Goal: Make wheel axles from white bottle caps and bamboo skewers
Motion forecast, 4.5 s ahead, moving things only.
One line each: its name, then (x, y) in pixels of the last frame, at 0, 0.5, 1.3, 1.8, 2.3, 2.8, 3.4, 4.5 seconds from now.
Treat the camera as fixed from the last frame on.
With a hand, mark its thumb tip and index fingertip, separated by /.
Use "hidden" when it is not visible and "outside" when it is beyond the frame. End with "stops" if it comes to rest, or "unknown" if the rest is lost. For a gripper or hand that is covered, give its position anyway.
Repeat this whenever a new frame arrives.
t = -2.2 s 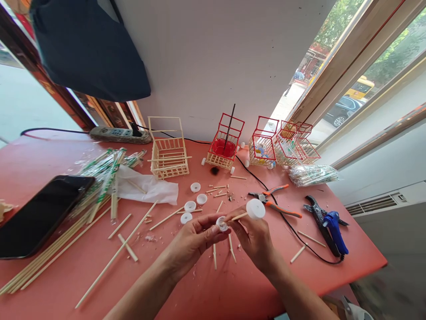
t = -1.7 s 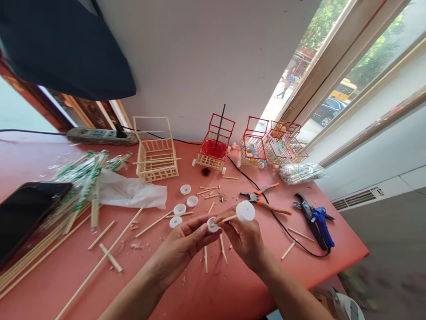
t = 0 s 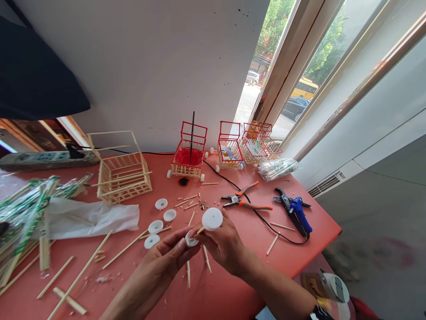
skewer axle with two white cap wheels: (202, 229) (203, 227) (204, 224) (200, 227) (199, 228) (207, 214) (190, 188) (194, 191)
left hand: (186, 237)/(193, 227) (187, 237)/(195, 227) (185, 234)/(193, 221) (194, 243)/(196, 229) (197, 241)/(198, 236) (199, 246)/(194, 222) (194, 244)/(201, 238) (186, 238)/(182, 255)
right hand: (193, 236)/(190, 240) (195, 234)/(192, 240) (197, 229)/(193, 236) (193, 231)/(193, 238) (191, 233)/(194, 240) (199, 222)/(202, 228) (204, 189)/(202, 193) (215, 208)/(222, 218)

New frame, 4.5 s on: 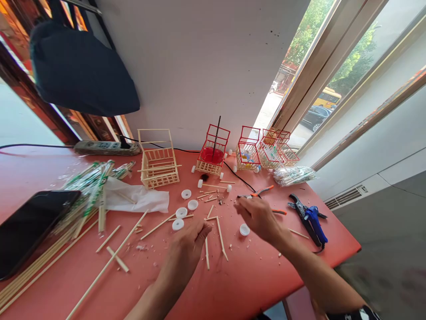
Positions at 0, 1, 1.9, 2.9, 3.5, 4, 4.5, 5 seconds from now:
cut bamboo skewer piece: (158, 226) (158, 226) (158, 226) (158, 226) (142, 224) (140, 231) (139, 240) (137, 248)
left hand: (209, 226)/(205, 240) (190, 216)/(188, 229) (169, 220)/(165, 226) (131, 211)/(138, 208) (128, 233)/(133, 240) (202, 200)/(200, 206) (158, 187)/(161, 190) (147, 164)/(149, 168)
right hand: (235, 204)/(240, 214) (266, 194)/(259, 193) (247, 197)/(245, 202) (323, 187)/(300, 195) (260, 195)/(253, 203) (209, 202)/(209, 201) (218, 186)/(221, 191) (145, 248)/(155, 240)

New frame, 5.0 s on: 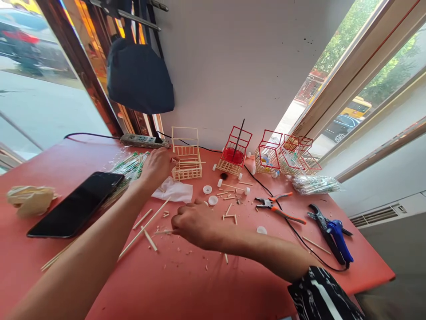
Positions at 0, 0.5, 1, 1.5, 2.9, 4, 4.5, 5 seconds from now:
blue hot glue gun: (339, 238) (339, 238) (339, 238) (339, 238) (339, 238) (339, 238) (355, 239) (391, 225)
cut bamboo skewer piece: (168, 232) (173, 240) stops
cut bamboo skewer piece: (188, 161) (216, 173) (242, 185) hidden (271, 222) (212, 233) (212, 227) (201, 221)
left hand: (177, 158)/(178, 162) (216, 177)/(216, 184) (213, 180)/(218, 177) (200, 183)/(205, 184) (238, 216)/(236, 212) (225, 217)/(223, 213) (227, 214)/(223, 214) (212, 211)/(212, 211)
right hand: (172, 234)/(180, 228) (220, 183)/(221, 182) (236, 181)/(237, 183) (235, 181)/(234, 183) (257, 221)/(246, 218) (351, 235)/(352, 230) (343, 236)/(357, 234) (351, 218)/(341, 212)

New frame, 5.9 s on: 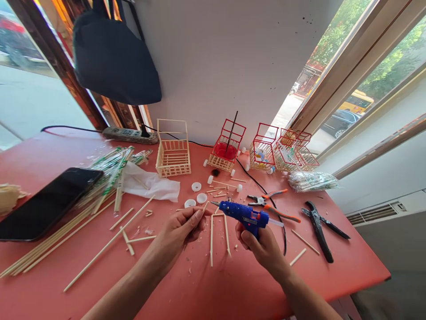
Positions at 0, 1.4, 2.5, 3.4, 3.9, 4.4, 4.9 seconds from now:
blue hot glue gun: (245, 216) (245, 216) (254, 213) (238, 224) (236, 226) (234, 225) (233, 225)
white bottle cap: hidden hidden (184, 216) (201, 212) (201, 215) stops
cut bamboo skewer piece: (197, 219) (189, 218) (180, 265) stops
left hand: (207, 210)/(210, 215) (200, 210)/(200, 215) (187, 217)/(185, 216) (202, 210)/(204, 212) (201, 212)/(206, 209) (202, 218)/(202, 206) (204, 221)/(205, 210)
right hand: (241, 229)/(237, 234) (240, 229)/(239, 233) (246, 225)/(245, 230) (233, 236)/(235, 238) (232, 237)/(232, 240) (231, 238)/(235, 244) (231, 239)/(239, 246)

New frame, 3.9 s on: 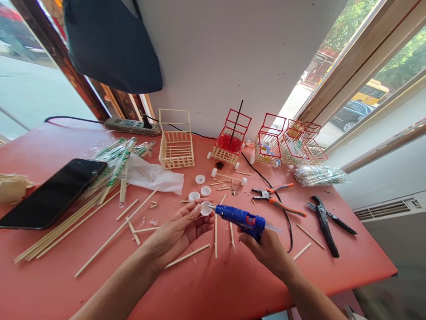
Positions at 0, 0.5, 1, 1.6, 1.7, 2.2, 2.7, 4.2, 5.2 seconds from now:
left hand: (205, 205)/(210, 202) (207, 211)/(207, 199) (209, 214)/(209, 203) stops
right hand: (237, 230)/(237, 233) (236, 231)/(240, 238) (236, 232)/(244, 239) (237, 231)/(248, 240) (238, 231)/(248, 240) (237, 233)/(247, 241) (236, 232)/(246, 242) (236, 232)/(243, 240) (235, 235)/(241, 238)

